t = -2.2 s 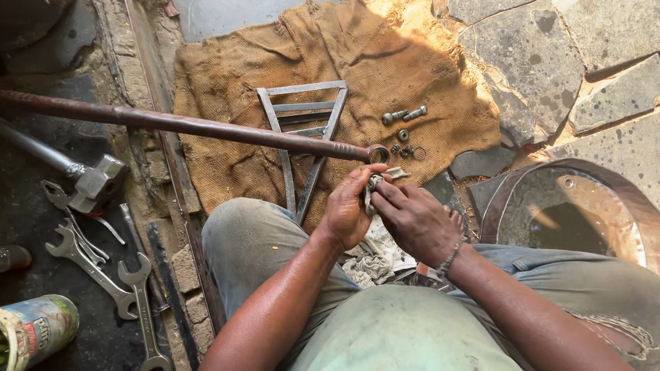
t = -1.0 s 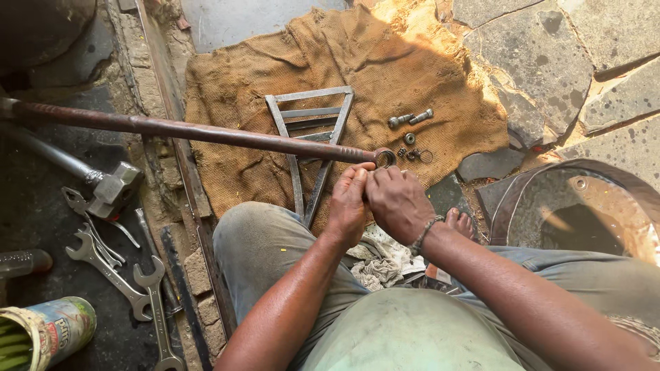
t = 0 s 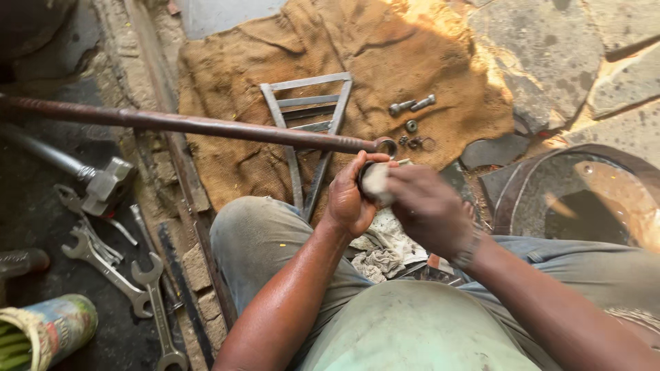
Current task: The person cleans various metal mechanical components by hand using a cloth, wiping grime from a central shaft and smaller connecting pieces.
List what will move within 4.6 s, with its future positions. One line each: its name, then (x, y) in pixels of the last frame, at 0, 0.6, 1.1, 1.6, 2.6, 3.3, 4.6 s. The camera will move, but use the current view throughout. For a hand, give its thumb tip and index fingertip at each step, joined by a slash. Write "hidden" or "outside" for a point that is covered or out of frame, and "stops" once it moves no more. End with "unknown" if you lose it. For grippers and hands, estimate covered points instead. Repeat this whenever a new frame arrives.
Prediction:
small off-white wiping rag: (377, 182) (368, 168) (394, 165) (386, 180) (371, 210) (381, 194) (382, 206)
black ring-shaped cap: (366, 179) (366, 193) (370, 185) (372, 185) (375, 185) (369, 185) (368, 182)
left hand: (358, 154)/(381, 159) (358, 156)/(383, 152) (356, 160)/(373, 163) (371, 164)/(381, 173) (369, 165)/(382, 174) (369, 163)/(387, 174) (362, 162)/(374, 168)
right hand: (394, 200)/(388, 183) (377, 195)/(382, 160) (389, 169)/(400, 172) (379, 199)/(374, 183) (375, 209)/(376, 210) (391, 201)/(385, 191) (386, 212)/(377, 207)

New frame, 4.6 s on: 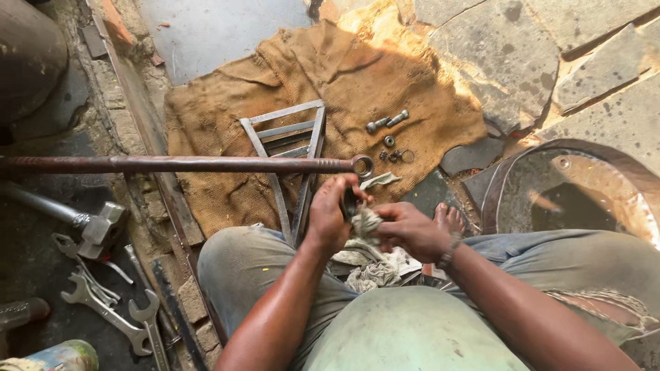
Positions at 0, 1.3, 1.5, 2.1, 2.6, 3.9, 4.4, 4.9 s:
small off-white wiping rag: (365, 222) (388, 203) (395, 201) (377, 212) (397, 207) (403, 206) (397, 212) (372, 229)
black ring-shaped cap: (350, 200) (364, 198) (362, 198) (359, 202) (356, 205) (374, 218) (368, 214) (362, 224)
left hand: (341, 181)/(354, 185) (350, 184)/(358, 188) (348, 181)/(359, 184) (361, 191)/(375, 182) (347, 181)/(364, 203) (391, 227)/(388, 205) (360, 192)/(380, 205) (357, 197)/(374, 210)
right hand: (369, 226)/(361, 223) (390, 211)/(386, 204) (396, 211)/(392, 191) (373, 207)/(365, 209) (402, 214)/(392, 204) (393, 211)/(395, 210) (401, 208)/(391, 206) (379, 225)/(373, 212)

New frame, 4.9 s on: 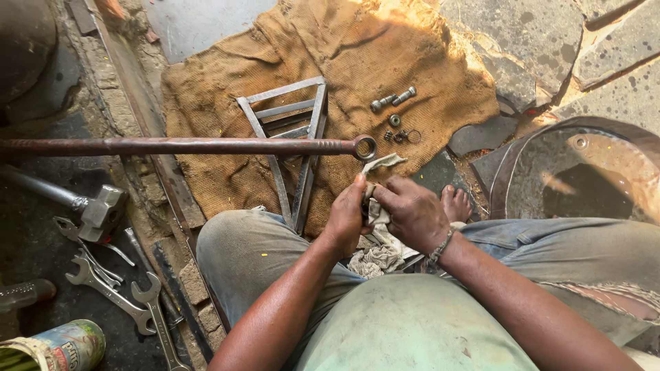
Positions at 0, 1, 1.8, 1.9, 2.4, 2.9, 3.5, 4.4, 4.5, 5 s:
small off-white wiping rag: (375, 211) (377, 216) (348, 177) (359, 183) (389, 211) (366, 188) (358, 209) (395, 198) (400, 191) (389, 185)
black ring-shaped cap: (365, 206) (356, 196) (349, 204) (353, 201) (356, 203) (359, 205) (361, 190) (367, 178) (365, 179) (373, 180)
left hand: (359, 178)/(378, 191) (341, 170)/(364, 188) (334, 169)/(354, 184) (345, 171)/(358, 185) (377, 188)/(386, 176) (348, 174)/(369, 190) (350, 172)/(369, 187) (351, 172)/(359, 173) (351, 172)/(362, 174) (378, 194)/(367, 198)
right hand: (382, 206)/(376, 194) (378, 232)/(376, 222) (355, 201)/(345, 194) (365, 193)/(361, 185) (381, 222)/(375, 211) (372, 207)/(365, 188) (358, 215)/(350, 208) (399, 193)/(391, 183) (406, 184)/(399, 175) (386, 191)/(390, 179)

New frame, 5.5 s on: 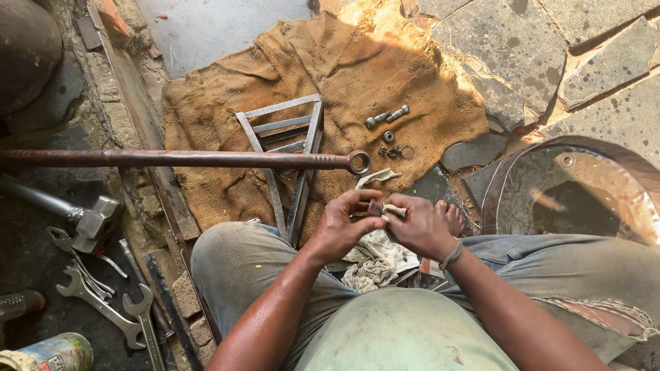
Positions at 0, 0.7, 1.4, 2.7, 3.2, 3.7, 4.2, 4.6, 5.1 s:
small off-white wiping rag: (393, 210) (397, 211) (385, 200) (399, 215) (396, 209) (400, 220) (405, 204) (391, 205) (390, 248)
black ring-shaped cap: (374, 208) (373, 205) (365, 198) (385, 208) (376, 212) (383, 216) (371, 207) (370, 210) (363, 208)
left hand: (384, 227)/(382, 196) (363, 198)/(375, 187) (376, 209)/(373, 175) (394, 228)/(383, 195) (372, 202)/(382, 200) (395, 233)/(389, 198) (388, 220)/(382, 192) (356, 190)/(379, 192) (355, 189)/(374, 191)
right hand: (383, 216)/(383, 215) (395, 204)/(391, 205) (390, 201)/(385, 187) (393, 209)/(390, 207) (389, 214)/(386, 195) (387, 216)/(385, 216) (406, 192)/(401, 191) (394, 199)/(383, 202) (372, 239)/(374, 248)

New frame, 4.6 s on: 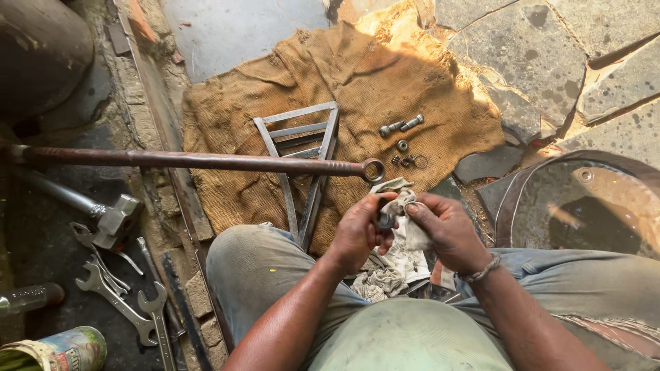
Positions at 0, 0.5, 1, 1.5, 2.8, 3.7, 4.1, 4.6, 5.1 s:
small off-white wiping rag: (406, 214) (404, 258) (412, 239) (420, 222) (394, 224) (369, 199) (389, 195) (383, 199) (387, 195)
black ring-shaped cap: (385, 218) (379, 216) (388, 212) (402, 185) (432, 128) stops
small steel cup bushing: (402, 145) (402, 145) (402, 145) (402, 145) (411, 149) (389, 222) hidden hidden hidden
left hand: (372, 198)/(395, 201) (371, 198)/(389, 200) (376, 191)/(387, 194) (389, 196)/(392, 194) (388, 214)/(394, 220) (382, 205)/(382, 199) (395, 212)/(398, 215) (385, 209)/(394, 199) (398, 216)/(397, 213)
right hand: (410, 209)/(399, 211) (386, 248)/(388, 257) (392, 234)/(393, 217) (420, 199)/(410, 193) (409, 154)/(416, 146) (383, 236)/(383, 212) (396, 235)/(404, 191) (406, 218)/(404, 203) (405, 217)/(404, 198)

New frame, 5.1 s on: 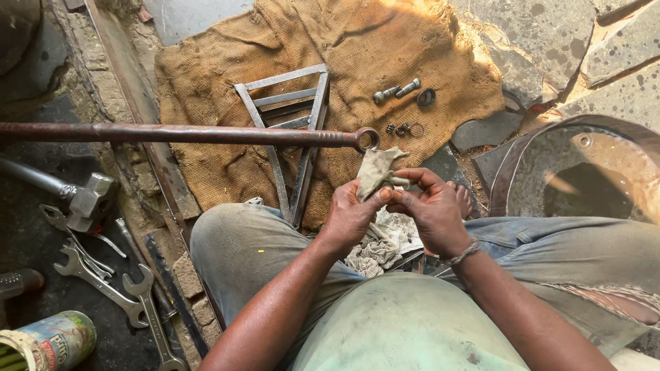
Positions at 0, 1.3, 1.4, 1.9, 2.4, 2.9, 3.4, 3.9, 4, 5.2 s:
small off-white wiping rag: (377, 171) (390, 192) (383, 201) (379, 204) (375, 197) (383, 190) (400, 181) (397, 179) (397, 179) (392, 183)
left hand: (389, 193)/(388, 190) (385, 194)/(384, 190) (385, 200)/(380, 197) (382, 204)/(376, 194) (378, 197)/(377, 183) (380, 191)/(381, 168) (391, 213)/(391, 193) (389, 207)/(392, 194) (389, 211)/(390, 196) (388, 204)/(389, 189)
right hand: (397, 194)/(395, 174) (403, 200)/(394, 180) (393, 212)/(388, 185) (390, 207)/(385, 200) (404, 203)/(400, 177) (393, 197)/(387, 172) (400, 177)/(398, 168) (397, 183)/(386, 179) (399, 182)/(388, 178) (399, 180)/(384, 186)

